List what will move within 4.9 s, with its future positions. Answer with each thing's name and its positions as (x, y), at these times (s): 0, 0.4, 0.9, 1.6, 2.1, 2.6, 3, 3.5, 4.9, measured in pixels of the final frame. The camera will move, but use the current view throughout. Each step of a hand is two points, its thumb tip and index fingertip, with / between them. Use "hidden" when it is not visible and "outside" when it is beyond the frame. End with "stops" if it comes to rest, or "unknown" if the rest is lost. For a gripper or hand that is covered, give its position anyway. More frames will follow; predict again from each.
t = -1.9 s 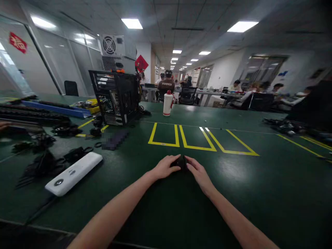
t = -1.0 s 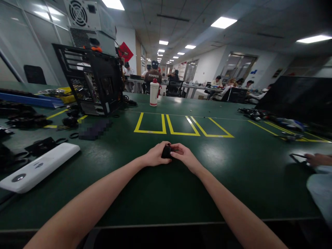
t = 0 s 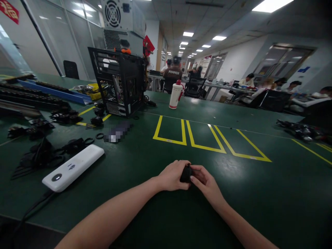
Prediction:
small black plastic housing: (186, 174) (188, 172) (190, 174) (194, 168) (194, 176) (194, 179) stops
left hand: (192, 187)/(193, 165) (190, 186)/(194, 162) (193, 186)/(197, 166) (198, 179)/(198, 161) (197, 186)/(199, 167) (197, 189)/(202, 170) (198, 191)/(203, 172) stops
right hand: (192, 177)/(191, 168) (193, 177)/(191, 168) (196, 179)/(194, 169) (200, 177)/(198, 166) (201, 183)/(199, 172) (203, 184)/(201, 173) (205, 187)/(201, 176) (203, 189)/(201, 176) (204, 185)/(202, 178)

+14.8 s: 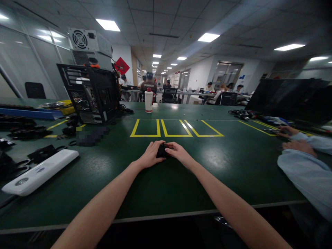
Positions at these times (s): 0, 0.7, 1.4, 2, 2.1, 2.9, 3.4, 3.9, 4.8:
right hand: (167, 150)/(166, 146) (166, 155)/(166, 147) (166, 155)/(167, 147) (166, 154)/(166, 147) (167, 151)/(166, 147) (166, 154)/(166, 146) (166, 151)/(166, 145) (167, 150)/(166, 145) (166, 156)/(166, 147)

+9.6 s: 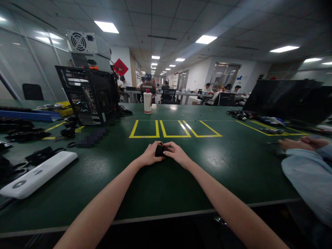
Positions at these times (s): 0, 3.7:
small black plastic housing: (159, 151) (73, 180)
left hand: (163, 158)/(163, 143) (89, 181)/(88, 171)
right hand: (165, 153)/(164, 146) (206, 171)/(204, 166)

